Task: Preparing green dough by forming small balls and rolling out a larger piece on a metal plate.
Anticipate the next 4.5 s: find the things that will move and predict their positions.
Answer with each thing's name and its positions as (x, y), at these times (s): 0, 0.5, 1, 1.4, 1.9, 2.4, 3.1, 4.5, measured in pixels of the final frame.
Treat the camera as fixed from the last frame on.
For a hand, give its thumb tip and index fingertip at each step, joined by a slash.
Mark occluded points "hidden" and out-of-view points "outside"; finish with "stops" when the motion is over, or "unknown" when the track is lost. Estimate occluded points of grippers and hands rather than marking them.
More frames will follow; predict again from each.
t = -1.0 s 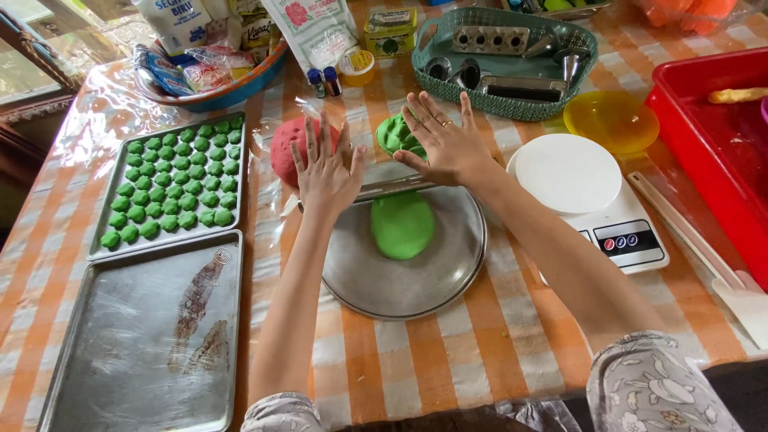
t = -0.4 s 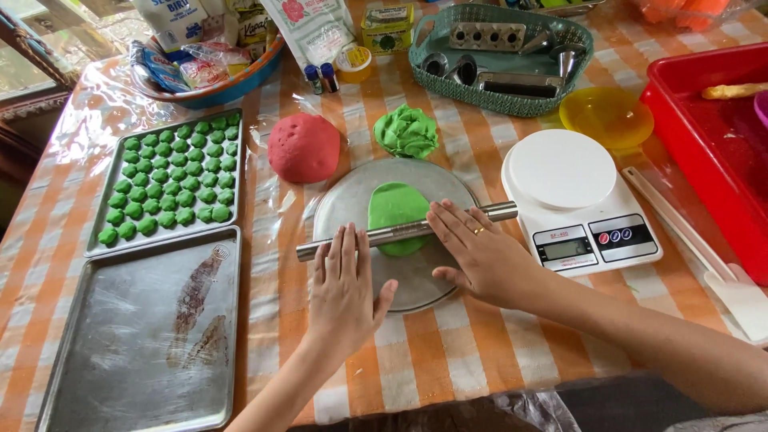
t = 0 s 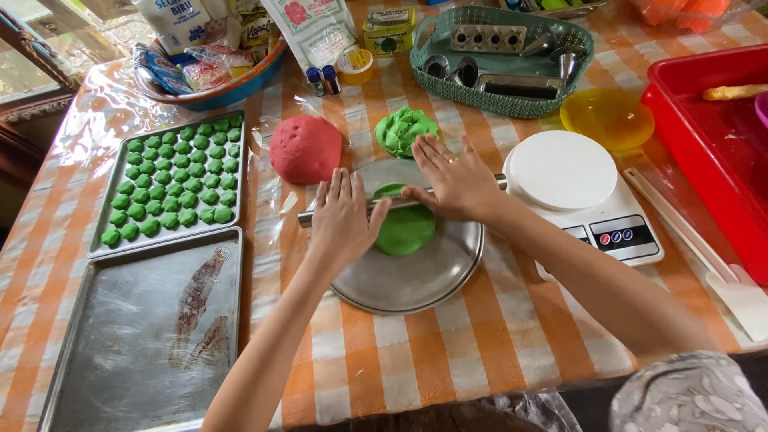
steel rolling pin: (402, 200) (400, 195) (409, 222) (401, 212) (410, 228) (406, 234) (409, 233) (401, 204)
left hand: (391, 202)/(358, 176) (381, 183)/(355, 163) (399, 271)/(365, 225) (382, 217)/(360, 190) (389, 269)/(366, 225) (381, 228)/(361, 197) (386, 251)/(360, 215) (383, 183)/(363, 158)
right hand: (404, 193)/(413, 150) (400, 185)/(411, 146) (429, 264)/(434, 207) (420, 210)/(427, 172) (437, 255)/(436, 205) (420, 216)/(424, 184) (415, 238)/(415, 177) (395, 174)/(406, 126)

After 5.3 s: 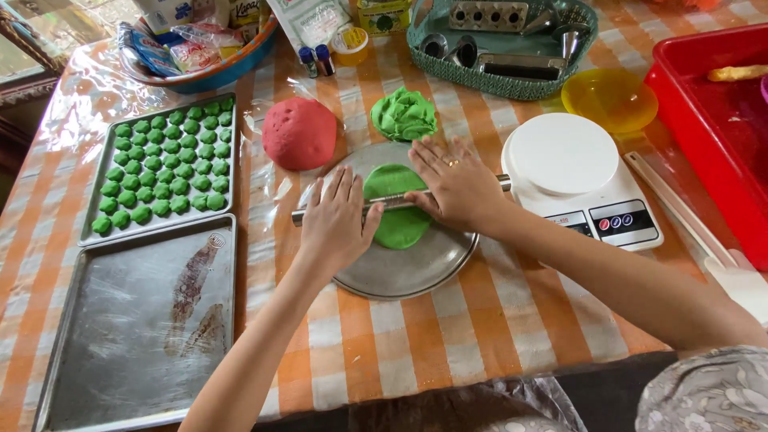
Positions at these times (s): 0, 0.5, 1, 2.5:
steel rolling pin: (401, 200) (404, 217) (396, 170) (395, 185)
left hand: (381, 207)/(359, 181) (388, 245)/(359, 203) (361, 129)/(355, 109) (373, 173)/(352, 147)
right hand: (407, 199)/(410, 154) (416, 235)/(415, 181) (396, 118)/(411, 82) (400, 164)/(413, 112)

